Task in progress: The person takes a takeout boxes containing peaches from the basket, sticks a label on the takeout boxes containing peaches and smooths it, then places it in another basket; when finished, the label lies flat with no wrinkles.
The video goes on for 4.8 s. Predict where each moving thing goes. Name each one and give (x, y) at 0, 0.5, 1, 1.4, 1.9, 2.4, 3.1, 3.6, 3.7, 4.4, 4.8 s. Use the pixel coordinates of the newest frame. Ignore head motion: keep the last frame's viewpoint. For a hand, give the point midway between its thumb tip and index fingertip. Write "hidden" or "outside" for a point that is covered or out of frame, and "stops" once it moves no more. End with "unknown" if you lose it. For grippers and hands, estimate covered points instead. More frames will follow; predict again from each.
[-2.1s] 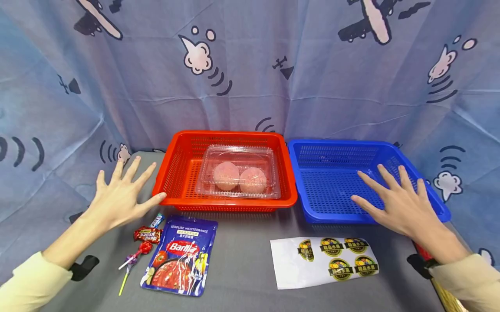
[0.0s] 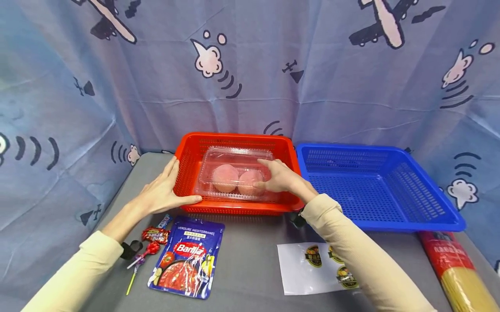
clear plastic takeout box of peaches: (237, 174) (234, 174) (232, 173) (226, 169) (229, 167) (249, 165) (269, 186) (272, 224) (272, 230) (268, 263) (257, 259)
right hand: (265, 171) (274, 170) (272, 176) (263, 169) (268, 165) (293, 165) (326, 190) (333, 228) (333, 232) (323, 265) (309, 261)

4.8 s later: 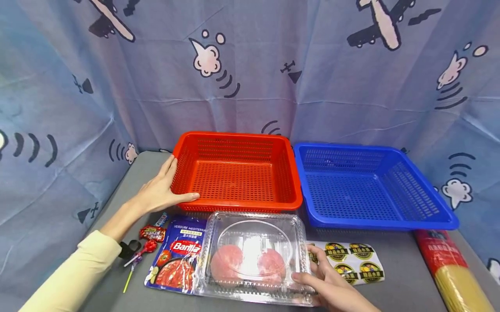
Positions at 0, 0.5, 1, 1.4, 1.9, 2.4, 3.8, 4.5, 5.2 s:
round yellow and black label: (312, 255) (312, 255) (312, 255) (312, 255) (312, 255) (313, 254) (321, 253) (329, 245) (294, 230)
left hand: (196, 172) (197, 173) (201, 183) (217, 210) (236, 241) (240, 252) (240, 251) unknown
right hand: (307, 259) (305, 257) (317, 251) (317, 245) (316, 251) (319, 254) (325, 251) (335, 246) (298, 228)

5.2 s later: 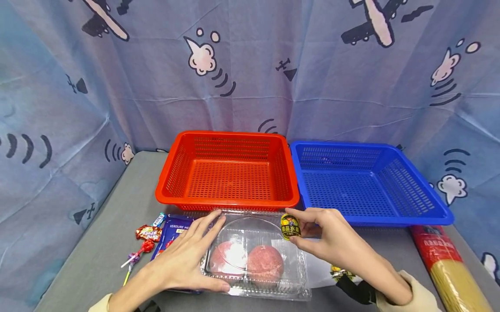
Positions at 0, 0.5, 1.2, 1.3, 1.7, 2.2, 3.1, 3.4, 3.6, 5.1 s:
round yellow and black label: (290, 226) (257, 228) (253, 238) (254, 238) (254, 239) stops
right hand: (294, 225) (263, 228) (260, 247) (263, 251) (255, 240) (254, 244) (248, 242) (250, 243) (252, 245) (268, 245)

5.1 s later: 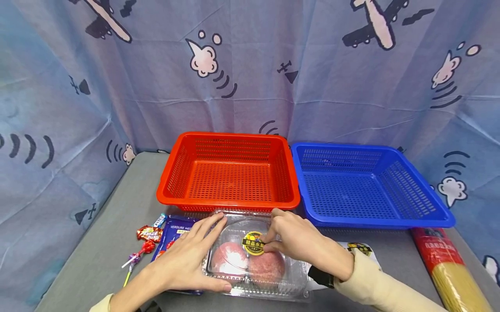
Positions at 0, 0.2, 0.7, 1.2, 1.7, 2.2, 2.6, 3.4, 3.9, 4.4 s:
right hand: (269, 246) (270, 248) (273, 254) (272, 248) (272, 248) (273, 249) (274, 247) (365, 192) (437, 201) (434, 204)

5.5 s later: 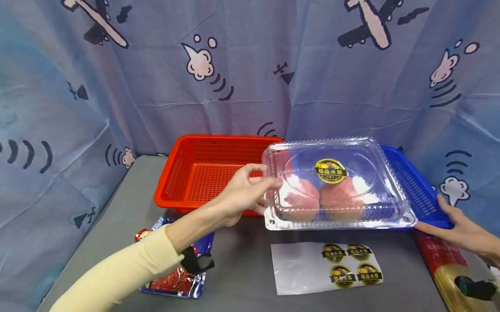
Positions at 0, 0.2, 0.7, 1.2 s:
clear plastic takeout box of peaches: (334, 183) (351, 174) (364, 175) (348, 187)
round yellow and black label: (330, 171) (348, 161) (366, 164) (357, 180)
left hand: (283, 174) (302, 164) (327, 166) (327, 174)

